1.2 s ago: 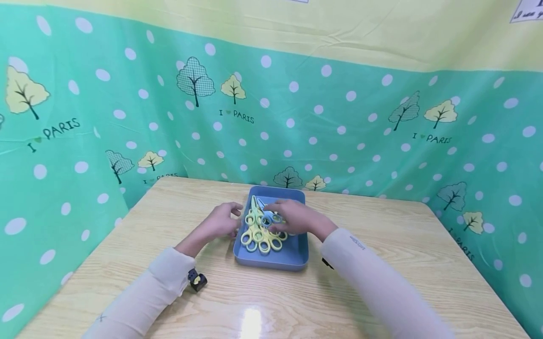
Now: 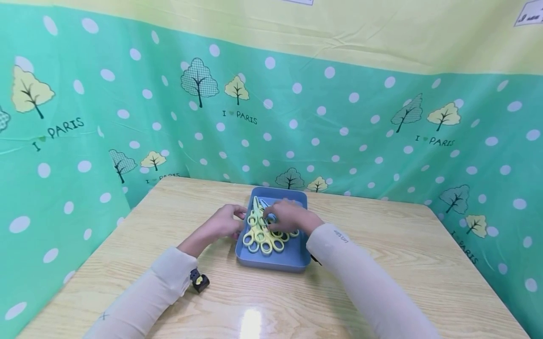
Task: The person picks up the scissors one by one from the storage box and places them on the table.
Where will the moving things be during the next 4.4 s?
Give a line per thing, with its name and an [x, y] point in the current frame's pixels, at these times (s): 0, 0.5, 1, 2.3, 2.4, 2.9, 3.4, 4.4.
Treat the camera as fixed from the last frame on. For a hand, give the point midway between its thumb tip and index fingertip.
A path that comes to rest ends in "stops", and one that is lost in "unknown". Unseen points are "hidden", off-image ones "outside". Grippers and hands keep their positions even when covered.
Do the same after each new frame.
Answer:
blue scissors: [268, 213] [270, 205] [278, 199] [324, 197] [323, 198] [322, 203] [322, 205] hidden
right hand: [261, 225] [266, 223] [274, 217] [314, 211] [314, 213] [316, 221] [316, 221] [300, 207]

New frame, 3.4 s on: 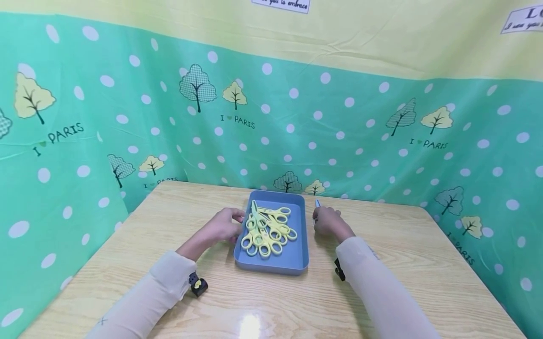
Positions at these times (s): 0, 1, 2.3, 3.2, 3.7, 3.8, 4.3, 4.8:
yellow scissors: [274, 227] [274, 227] [269, 224] [270, 220] [269, 217] [269, 216] [272, 212] [282, 207]
right hand: [313, 224] [298, 210] [266, 237] [266, 240] [267, 240] [267, 241] [270, 237] [280, 228]

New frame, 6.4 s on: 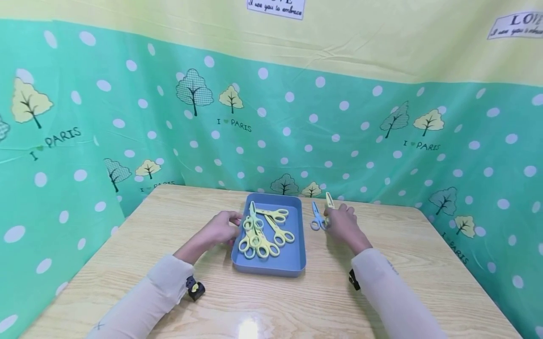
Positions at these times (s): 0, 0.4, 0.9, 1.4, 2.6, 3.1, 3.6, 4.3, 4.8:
yellow scissors: [331, 204] [338, 209] [334, 214] [333, 216] [336, 220] stops
right hand: [325, 222] [333, 226] [329, 229] [329, 227] [291, 221] [274, 233] [269, 241] [269, 244] [269, 247]

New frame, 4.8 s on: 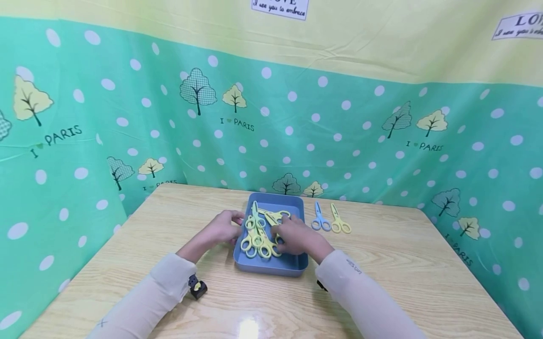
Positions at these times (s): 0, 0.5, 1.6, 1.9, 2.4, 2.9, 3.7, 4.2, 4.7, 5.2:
yellow scissors: [273, 223] [277, 213] [328, 197] [341, 197] [357, 202] [356, 212] stops
right hand: [271, 247] [272, 237] [320, 218] [332, 216] [350, 219] [354, 228] [351, 218] [331, 210] [307, 210] [288, 212]

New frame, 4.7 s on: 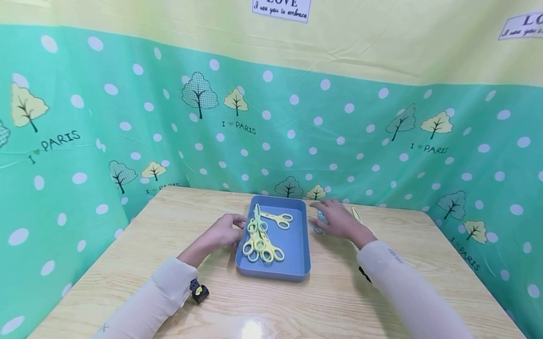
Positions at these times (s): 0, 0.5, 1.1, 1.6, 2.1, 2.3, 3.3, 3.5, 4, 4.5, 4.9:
right hand: [309, 213] [290, 215] [276, 218] [273, 221] [273, 224] [272, 227] [269, 234] [269, 235] [268, 238] [272, 240] [271, 243]

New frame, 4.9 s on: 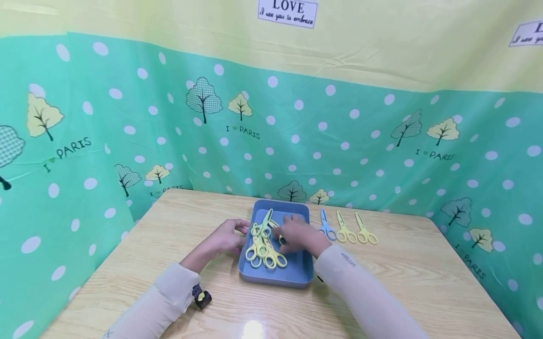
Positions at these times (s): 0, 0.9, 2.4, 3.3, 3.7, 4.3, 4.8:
yellow scissors: [278, 230] [281, 233] [301, 214] [343, 207] [357, 206] [379, 213] [383, 224]
right hand: [274, 249] [281, 253] [300, 236] [338, 227] [351, 226] [373, 234] [380, 242]

